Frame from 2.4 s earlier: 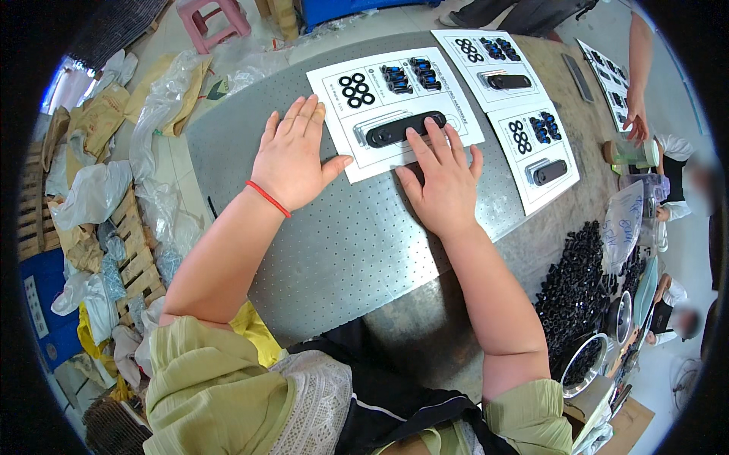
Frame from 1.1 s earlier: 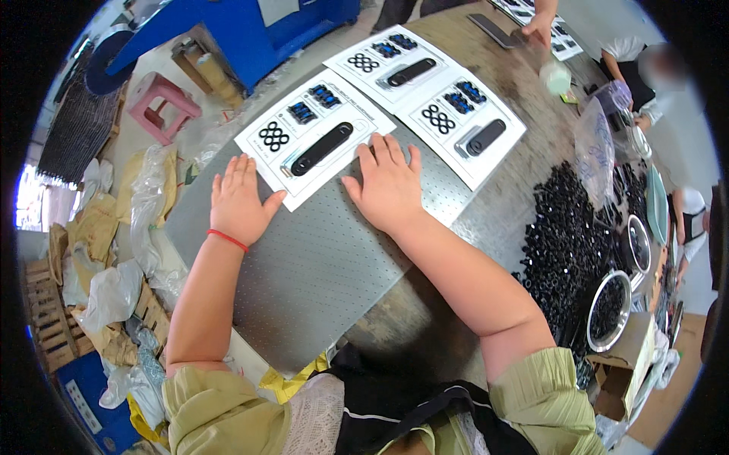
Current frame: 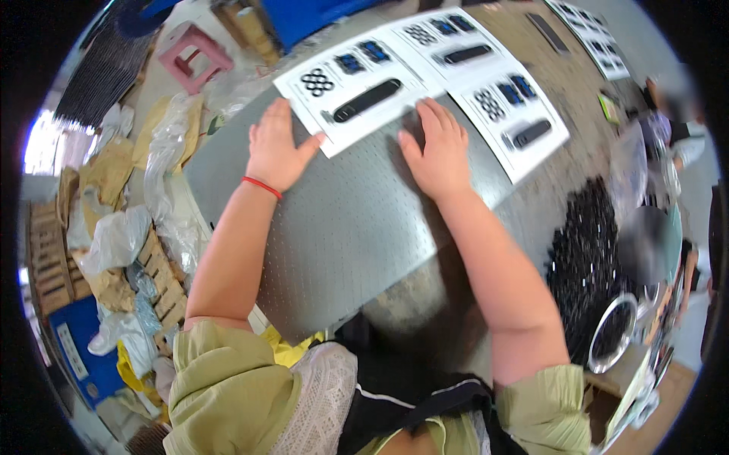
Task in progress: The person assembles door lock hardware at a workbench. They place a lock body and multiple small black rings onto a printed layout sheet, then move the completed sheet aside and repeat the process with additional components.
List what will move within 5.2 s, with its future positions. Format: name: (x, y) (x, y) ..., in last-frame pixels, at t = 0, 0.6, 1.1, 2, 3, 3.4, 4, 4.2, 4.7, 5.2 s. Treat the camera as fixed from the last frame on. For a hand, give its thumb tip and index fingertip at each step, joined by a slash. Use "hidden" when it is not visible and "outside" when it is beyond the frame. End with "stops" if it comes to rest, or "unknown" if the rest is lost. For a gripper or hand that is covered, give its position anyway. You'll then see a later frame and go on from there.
printed hardware layout sheet: hidden (510, 404) (503, 382) (495, 372) stops
pair of black metal plates: hidden hidden hidden hidden (602, 382) (528, 402) (475, 420) (481, 415) (483, 406) (481, 393)
left hand: (314, 133)/(279, 101) (460, 404)/(503, 384) (461, 392)/(496, 366) (470, 363)/(494, 331) (503, 393)/(527, 374) (535, 394)/(535, 390) (467, 426)/(462, 418) (461, 418)/(456, 419) (461, 403)/(465, 392) (459, 389)/(470, 382)
right hand: (399, 133)/(414, 103) (522, 431)/(533, 423) (498, 416)/(515, 407) (589, 352)/(602, 346) (585, 379)/(587, 373) (516, 419)/(519, 411) (454, 438)/(450, 428) (478, 424)/(493, 410) (478, 412)/(491, 402) (476, 401)/(489, 392)

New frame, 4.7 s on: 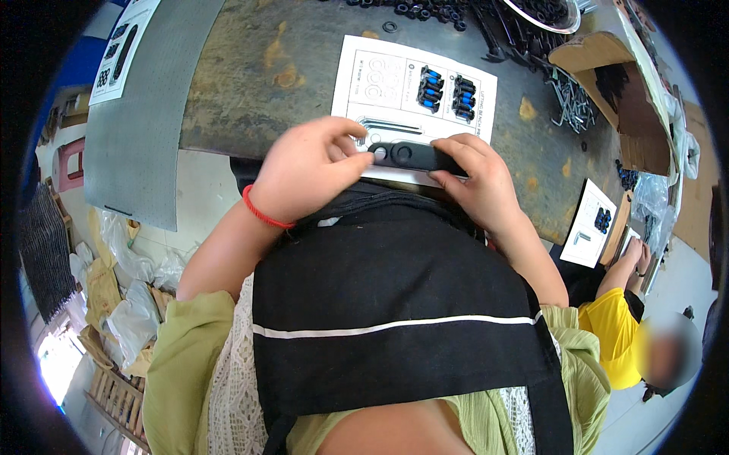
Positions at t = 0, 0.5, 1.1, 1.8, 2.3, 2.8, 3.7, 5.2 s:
bunch of black washers: hidden hidden hidden outside (376, 68) (386, 64) (391, 81) (379, 78)
left hand: (367, 166)/(366, 150) (369, 157)/(366, 135) (298, 99)/(286, 90) (292, 95)/(288, 90) (366, 81)/(362, 65) (366, 93)/(366, 74) (372, 80)/(372, 73) (363, 68)/(359, 57)
right hand: (434, 178)/(433, 149) (427, 168)/(424, 141) (524, 9)/outside outside (389, 69)/(389, 59) (410, 51)/(406, 48) (399, 83)/(400, 76) (457, 28)/(463, 26)

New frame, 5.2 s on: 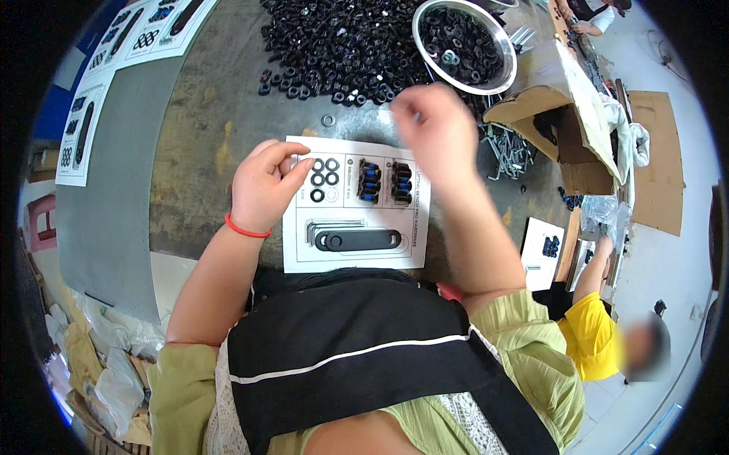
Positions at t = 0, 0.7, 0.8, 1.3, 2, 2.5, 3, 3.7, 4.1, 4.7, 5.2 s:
printed hardware layout sheet: (357, 205) (357, 205) (357, 205) (357, 205) (357, 200) (229, 184) (135, 154) (132, 127) (133, 125) (132, 127) (125, 122)
black washer: hidden (347, 190) (342, 194) (129, 149) (129, 149) (129, 149) (129, 149) (129, 149) (129, 149) (129, 149) hidden
left hand: (309, 166)/(305, 154) (309, 196)/(305, 190) (312, 198)/(310, 192) (294, 221)/(287, 193) (292, 232)/(300, 189) (160, 279)/(168, 216) (113, 234)/(116, 203) (154, 206)/(119, 191) (163, 200)/(123, 187) (163, 199)/(124, 186) (128, 199)/(96, 185)
right hand: (395, 113)/(401, 109) (353, 189)/(359, 186) (345, 202)/(353, 200) (350, 199)/(355, 190) (416, 234)/(425, 199) (329, 169)/(319, 130) (172, 100)/(168, 78) (193, 113)/(190, 80) (191, 120)/(191, 80) (184, 121)/(187, 79) (204, 134)/(211, 77)

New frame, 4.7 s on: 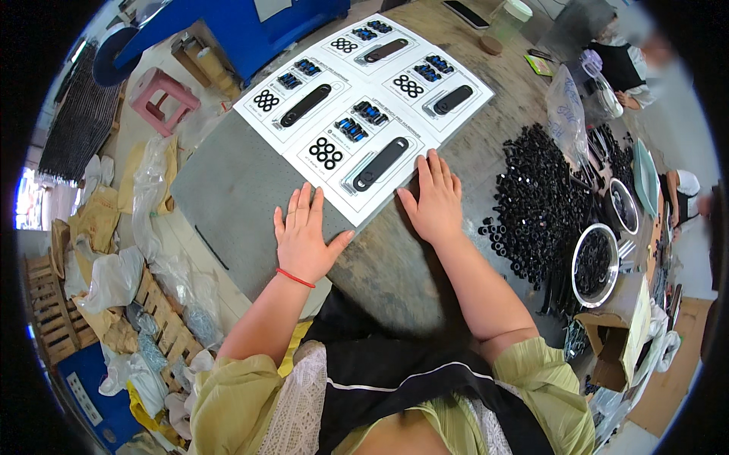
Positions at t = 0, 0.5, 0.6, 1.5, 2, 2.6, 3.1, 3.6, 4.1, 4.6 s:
printed hardware layout sheet: (552, 415) (552, 415) (552, 415) (537, 405) (509, 365) (480, 333) stops
bunch of black washers: hidden hidden hidden hidden hidden hidden (580, 258) (493, 305) stops
left hand: (346, 233)/(316, 191) (329, 216)/(307, 176) (417, 258)/(436, 214) (498, 417)/(525, 406) (482, 370)/(499, 338) (436, 304)/(445, 273) (438, 273)/(441, 258) (475, 297)/(476, 284) (468, 296)/(460, 289) (462, 301)/(470, 288)
right hand: (402, 190)/(424, 158) (452, 246)/(479, 211) (528, 314)/(554, 294) (545, 425)/(546, 423) (516, 389)/(526, 382) (528, 343)/(536, 335) (573, 254)/(575, 248) (488, 302)/(489, 297) (481, 313)/(484, 308) (483, 307)/(488, 300)

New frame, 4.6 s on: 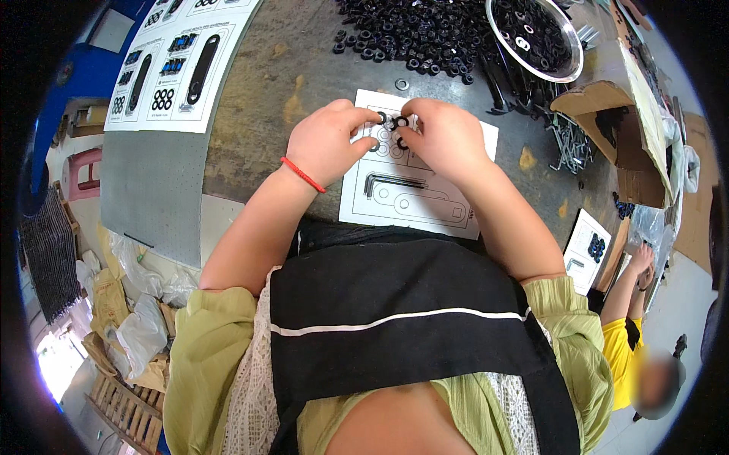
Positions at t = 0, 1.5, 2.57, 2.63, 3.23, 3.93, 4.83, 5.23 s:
black washer: hidden hidden hidden hidden (467, 79) (395, 152) (381, 152) (381, 152)
left hand: (371, 139)/(373, 121) (381, 130)/(381, 123) (363, 115)/(362, 102) (362, 113)/(361, 102) (366, 151)/(360, 140) (377, 147)/(365, 143) (343, 134)/(334, 138) (339, 128)/(333, 132)
right hand: (402, 134)/(408, 124) (402, 132)/(406, 131) (418, 149)/(419, 118) (454, 108)/(456, 85) (468, 84)/(466, 81) (403, 162)/(412, 161) (596, 125)/(603, 125) (607, 145)/(611, 145)

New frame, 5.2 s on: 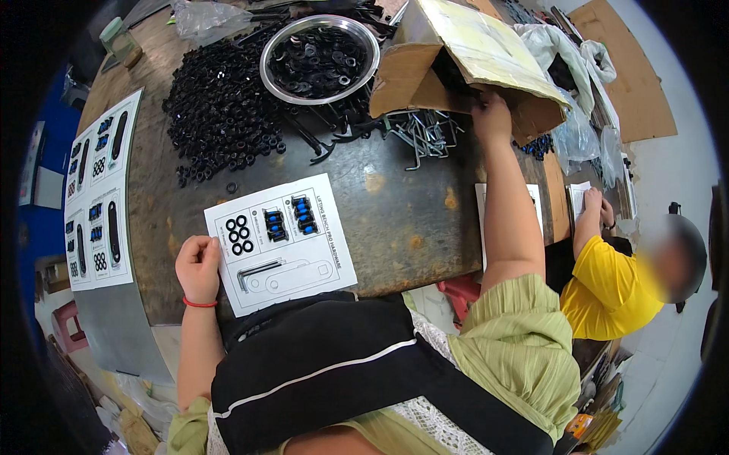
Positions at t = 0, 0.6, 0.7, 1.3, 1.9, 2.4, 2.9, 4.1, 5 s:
pair of black metal plates: (476, 100) (274, 217) (263, 227) (265, 271) (263, 260) (262, 255) (268, 255) (289, 268) (290, 269)
left hand: (213, 242)/(211, 246) (263, 234)/(269, 203) (245, 237)/(257, 217) (255, 270)/(271, 256) (267, 269)/(264, 245) (272, 269)/(261, 244) (264, 260)/(267, 245) (265, 288)/(255, 281) (213, 290)/(218, 261)
right hand: (476, 103)/(482, 98) (322, 209)/(310, 203) (312, 215)/(301, 210) (326, 200)/(319, 191) (287, 277)/(281, 241) (302, 270)/(299, 255) (297, 274)/(300, 251) (321, 272)/(312, 255) (336, 260)/(336, 223)

